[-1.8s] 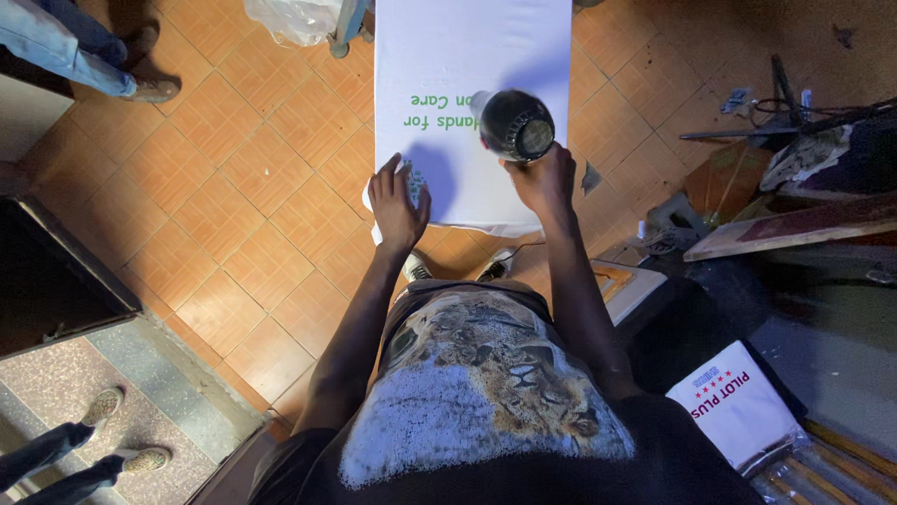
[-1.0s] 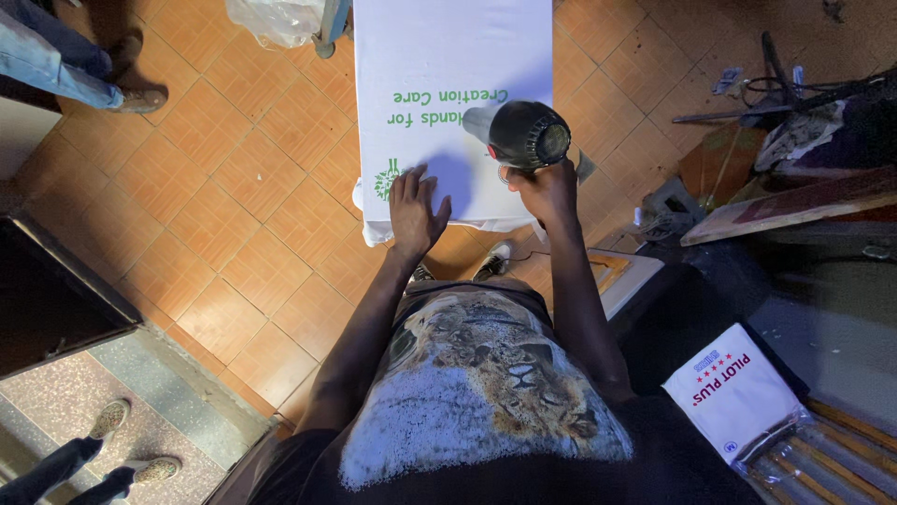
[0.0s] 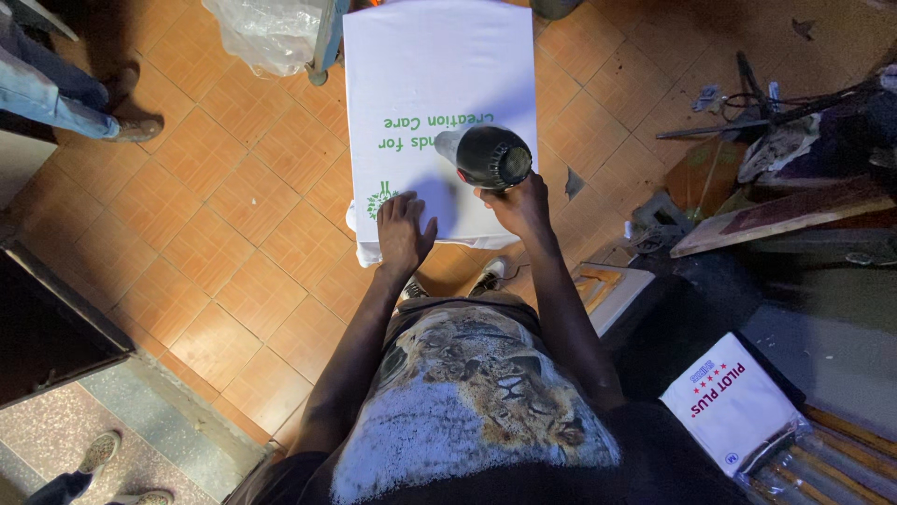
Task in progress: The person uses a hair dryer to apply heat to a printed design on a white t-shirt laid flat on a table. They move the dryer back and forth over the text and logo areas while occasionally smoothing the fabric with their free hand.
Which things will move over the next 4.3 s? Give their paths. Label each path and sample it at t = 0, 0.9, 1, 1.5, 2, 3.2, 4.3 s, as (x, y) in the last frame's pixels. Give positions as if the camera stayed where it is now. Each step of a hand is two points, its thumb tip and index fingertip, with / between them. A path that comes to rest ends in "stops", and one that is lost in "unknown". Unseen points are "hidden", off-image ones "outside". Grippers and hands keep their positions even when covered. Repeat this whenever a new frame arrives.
black hair dryer: (488, 156) (471, 183) (470, 187) (521, 185) (544, 204) (571, 175) (623, 159)
left hand: (435, 221)/(423, 206) (426, 185)/(449, 197) (418, 182)/(450, 198) (463, 155)/(481, 163) (496, 167)/(510, 173) (495, 204)/(475, 175) (485, 199)/(470, 177)
right hand: (483, 190)/(491, 196) (466, 216)/(481, 208) (464, 216)/(475, 209) (503, 220)/(510, 196) (526, 237)/(538, 219) (570, 208)/(580, 198) (637, 196)/(648, 191)

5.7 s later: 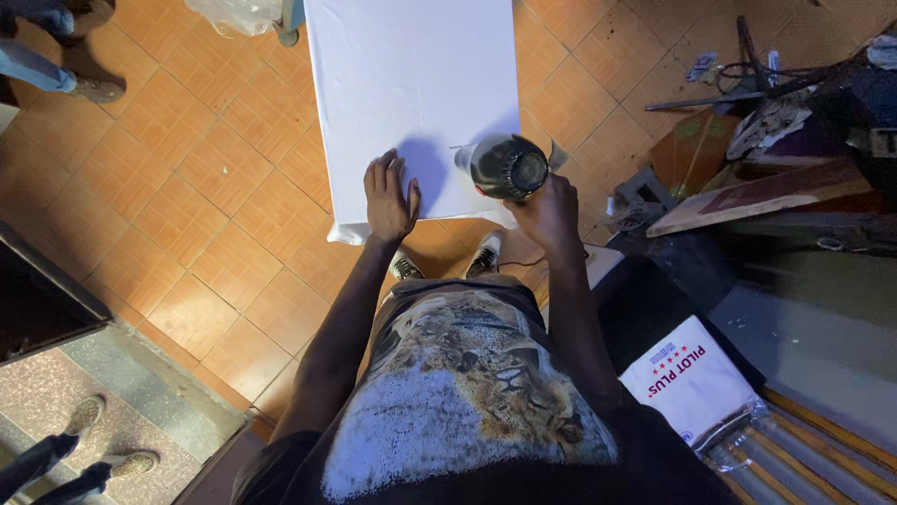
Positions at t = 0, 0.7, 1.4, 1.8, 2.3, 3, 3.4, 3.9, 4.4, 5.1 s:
black hair dryer: (505, 166) (520, 156) (505, 147) (536, 145) (500, 155) (512, 178) (522, 170) (501, 160) (485, 177) (483, 162)
left hand: (416, 180)/(406, 160) (417, 179)/(409, 163) (414, 177)/(408, 163) (413, 176)/(407, 165) (409, 177)/(396, 159) (440, 183)/(423, 159) (467, 187)/(448, 154) (445, 200)/(432, 181) (422, 206)/(411, 196) (433, 208)/(428, 202)
right hand: (507, 194)/(527, 193) (521, 183)/(538, 186) (514, 173)/(531, 177) (544, 173)/(562, 178) (507, 186)/(523, 189) (518, 201)/(537, 204) (528, 197)/(550, 200) (501, 189)/(516, 184) (492, 199)/(510, 198) (491, 195)/(504, 188)

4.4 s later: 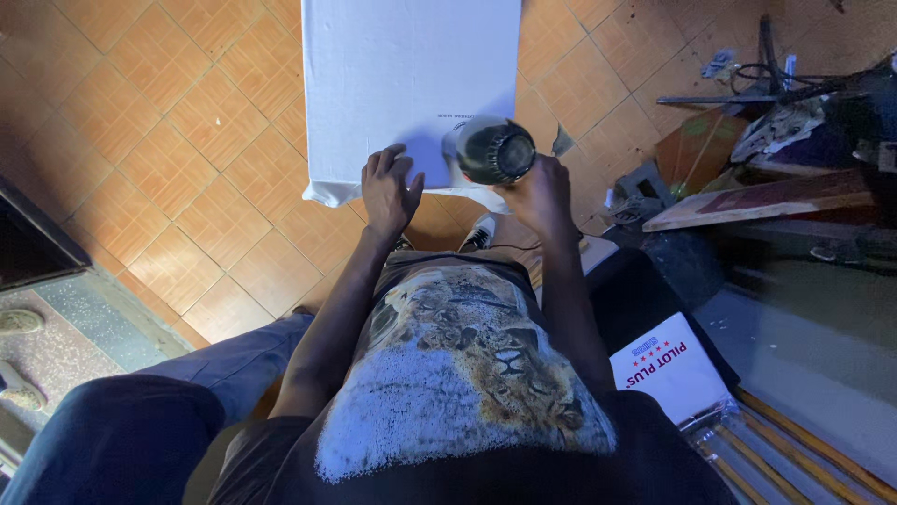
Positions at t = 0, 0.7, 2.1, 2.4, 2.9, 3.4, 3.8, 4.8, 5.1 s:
black hair dryer: (492, 151) (491, 136) (469, 128) (510, 128) (383, 135) (359, 149) (365, 140) (426, 156) (451, 147)
left hand: (422, 177)/(412, 165) (434, 180)/(430, 173) (418, 183)/(413, 171) (431, 183)/(427, 174) (417, 165)/(408, 157) (380, 191)/(376, 189) (387, 188)/(391, 180) (443, 201)/(443, 193) (461, 188)/(448, 188)
right hand: (497, 175)/(515, 176) (495, 171)/(510, 166) (476, 159)/(490, 161) (510, 162)/(526, 175) (404, 190)/(413, 166) (404, 154)/(413, 113) (500, 130)/(499, 150) (517, 150)/(561, 110) (493, 158)/(557, 106)

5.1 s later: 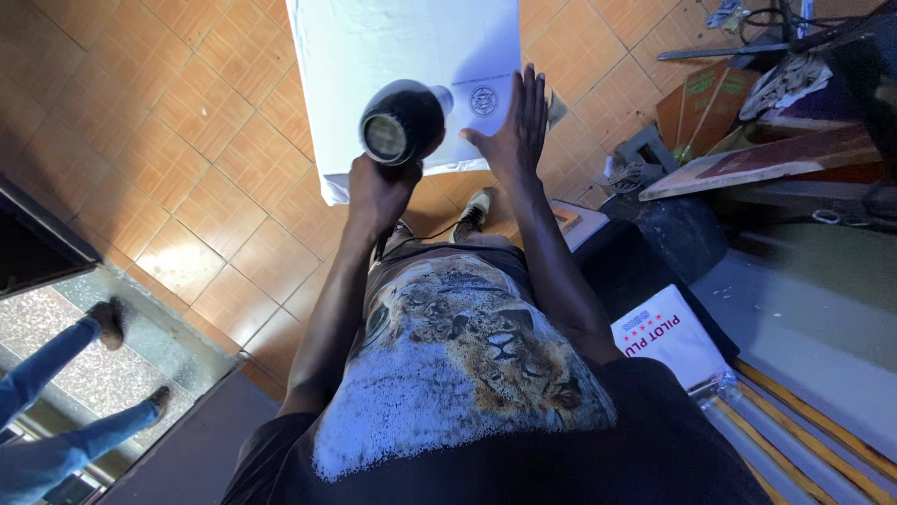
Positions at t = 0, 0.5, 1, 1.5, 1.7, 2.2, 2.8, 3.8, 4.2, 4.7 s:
black hair dryer: (402, 123) (424, 122) (409, 113) (360, 100) (396, 83) (321, 91) (394, 99) (325, 101) (396, 85) (336, 101)
left hand: (416, 167)/(404, 167) (416, 163)/(406, 162) (402, 155)/(393, 153) (370, 149)/(368, 153) (399, 137)/(388, 130) (338, 144)/(331, 141) (385, 144)/(383, 143) (331, 153)/(326, 150) (388, 132)/(384, 127) (347, 155)/(339, 146)
right hand: (455, 131)/(519, 70) (441, 145)/(484, 91) (419, 150)/(473, 91) (404, 155)/(460, 85) (403, 146)/(456, 86) (391, 155)/(448, 100) (398, 146)/(454, 99) (388, 157)/(453, 100) (398, 149)/(451, 101) (396, 152)/(445, 106)

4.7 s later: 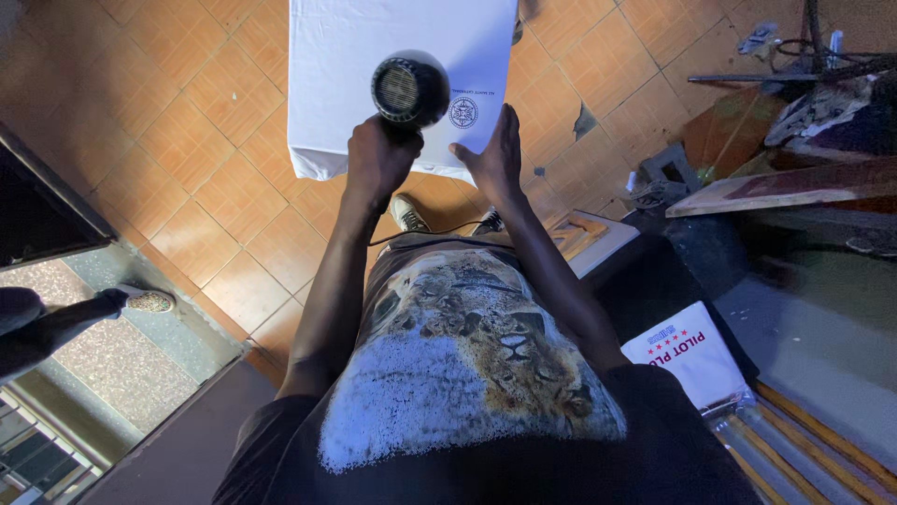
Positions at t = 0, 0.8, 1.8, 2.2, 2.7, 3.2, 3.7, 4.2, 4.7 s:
black hair dryer: (409, 91) (433, 101) (403, 94) (464, 123) (544, 104) (543, 123) (495, 119) (478, 129) (522, 119)
left hand: (414, 145)/(405, 136) (425, 152)/(418, 148) (408, 143)/(399, 140) (461, 178)/(457, 156) (479, 165)/(492, 150) (494, 173)/(482, 118) (444, 121)/(469, 150) (425, 104)/(452, 106) (439, 125)/(437, 122)
right hand: (451, 148)/(503, 106) (472, 169)/(493, 163) (472, 175)/(500, 188) (455, 195)/(454, 152) (498, 131)/(496, 135) (517, 167)/(516, 153) (486, 161)/(487, 154) (447, 173)/(460, 149) (506, 159)/(525, 148)

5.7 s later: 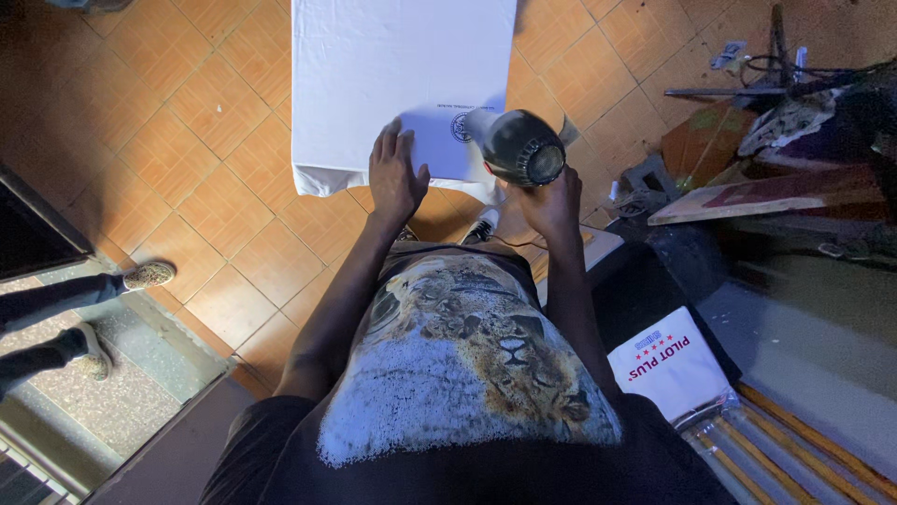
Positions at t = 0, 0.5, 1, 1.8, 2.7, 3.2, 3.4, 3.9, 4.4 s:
black hair dryer: (520, 147) (525, 136) (525, 132) (514, 122) (452, 156) (427, 162) (444, 158) (477, 147) (523, 140)
left hand: (425, 168)/(413, 135) (431, 170)/(415, 135) (430, 172)/(413, 137) (430, 171)/(417, 137) (401, 163)/(402, 159) (372, 142)/(389, 140) (384, 133)/(396, 125) (413, 126)/(427, 122) (461, 115)/(472, 124)
right hand: (516, 181)/(530, 176) (513, 170)/(531, 163) (515, 165)/(522, 149) (498, 163)/(509, 149) (437, 194)/(449, 173) (405, 201)/(414, 185) (418, 196)/(432, 179) (445, 185)/(461, 169) (498, 174)/(505, 167)

